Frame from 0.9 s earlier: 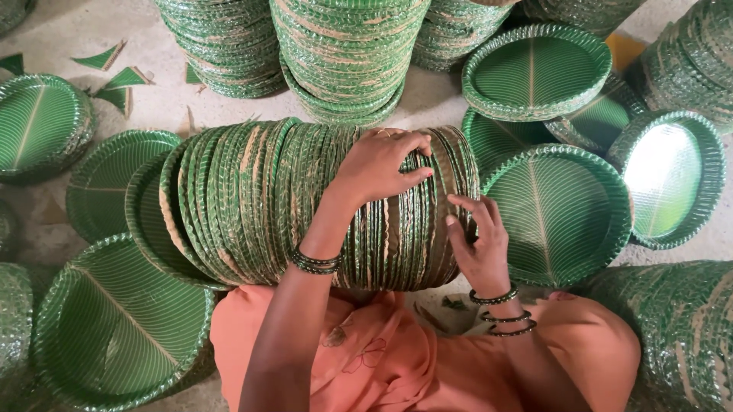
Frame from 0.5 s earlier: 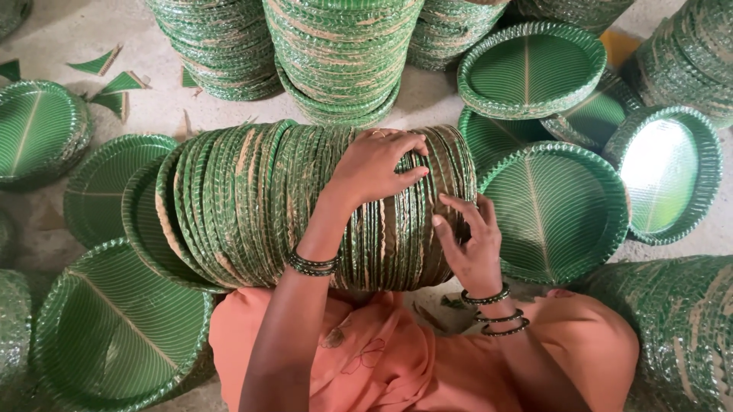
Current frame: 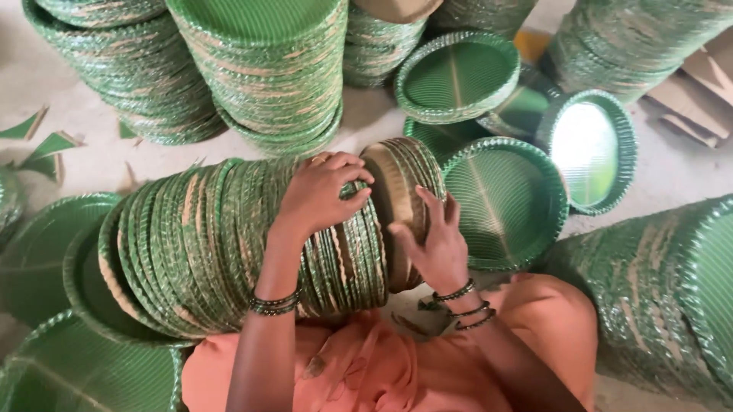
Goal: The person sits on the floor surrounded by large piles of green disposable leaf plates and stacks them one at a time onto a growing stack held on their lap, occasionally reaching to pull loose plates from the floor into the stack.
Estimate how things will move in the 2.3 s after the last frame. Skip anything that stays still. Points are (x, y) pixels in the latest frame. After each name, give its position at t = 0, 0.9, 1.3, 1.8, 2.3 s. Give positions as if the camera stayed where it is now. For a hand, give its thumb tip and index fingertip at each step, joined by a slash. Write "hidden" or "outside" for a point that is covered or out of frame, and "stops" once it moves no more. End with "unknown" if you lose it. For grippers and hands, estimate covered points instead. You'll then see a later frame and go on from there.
small bunch of green leaf plates: (405, 208) (443, 130) (410, 154) (417, 193) (414, 191)
green leaf plate: (502, 204) (502, 204) (502, 204) (511, 214) (527, 139)
left hand: (366, 194)/(365, 184) (351, 155)/(357, 181) (346, 162)/(336, 167) (354, 175)/(339, 186) (347, 172)/(338, 175)
right hand: (409, 223)/(424, 186) (477, 213)/(462, 208) (451, 237)/(438, 224) (520, 185)/(530, 155) (572, 146)/(576, 158)

